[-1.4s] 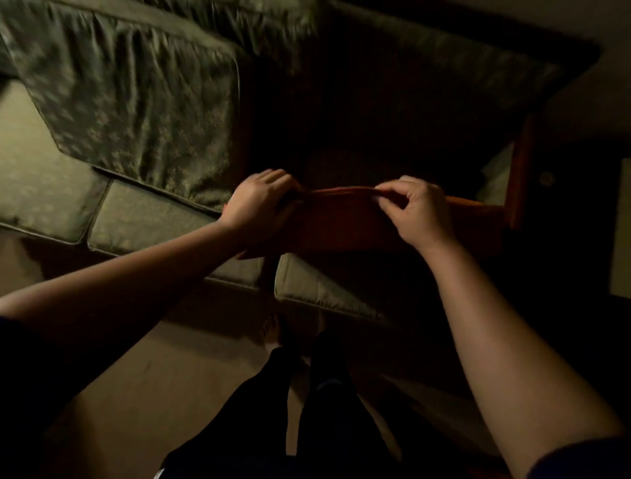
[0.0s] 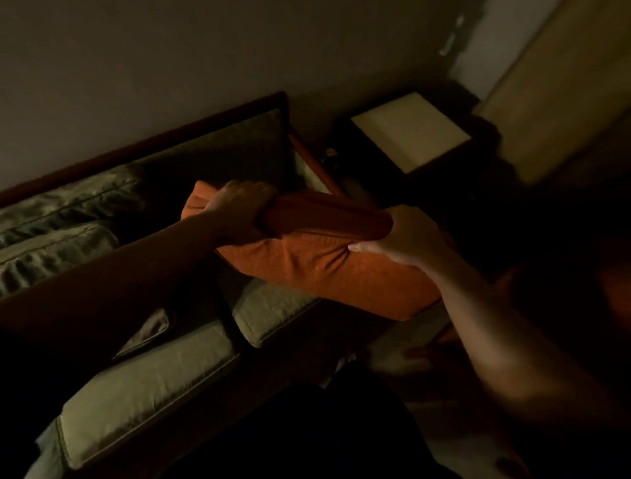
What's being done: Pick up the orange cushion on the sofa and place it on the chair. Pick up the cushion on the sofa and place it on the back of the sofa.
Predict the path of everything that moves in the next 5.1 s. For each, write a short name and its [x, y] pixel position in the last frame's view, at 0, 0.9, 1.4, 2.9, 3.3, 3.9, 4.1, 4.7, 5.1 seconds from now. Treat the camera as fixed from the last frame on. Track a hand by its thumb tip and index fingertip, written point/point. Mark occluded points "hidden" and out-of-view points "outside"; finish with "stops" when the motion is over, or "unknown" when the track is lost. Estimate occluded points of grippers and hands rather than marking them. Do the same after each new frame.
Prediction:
orange cushion: [320, 252] outside outside outside outside outside outside outside hidden
left hand: [283, 239]/[275, 199] outside outside outside [621, 337]/[613, 322] outside outside [584, 365]/[586, 364] [311, 449]/[308, 442]
right hand: [347, 245]/[368, 230] outside outside outside outside outside outside outside [382, 379]/[376, 379]

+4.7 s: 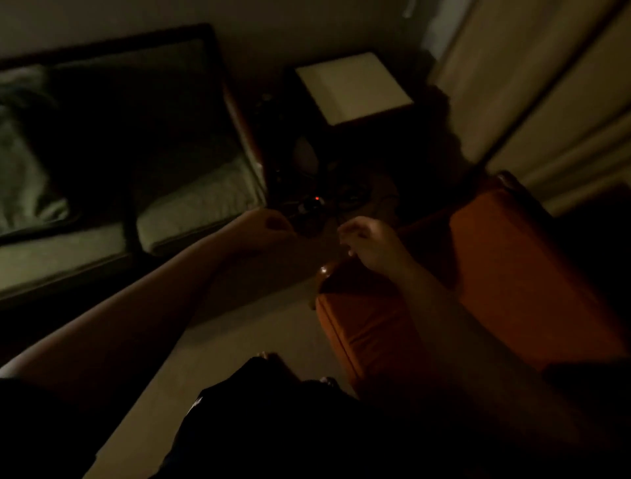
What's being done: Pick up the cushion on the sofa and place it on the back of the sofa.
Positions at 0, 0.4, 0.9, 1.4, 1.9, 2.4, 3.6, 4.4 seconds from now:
green patterned cushion: [28, 168] [28, 168] [28, 168] [28, 168] outside outside [106, 65] [130, 69]
left hand: [290, 239]/[290, 237] [15, 245]/[19, 242] outside outside outside outside [87, 70]/[86, 60] [115, 71]/[102, 52]
right hand: [343, 236]/[339, 234] [86, 205]/[85, 206] outside outside outside outside [123, 66]/[132, 55] [145, 69]/[152, 44]

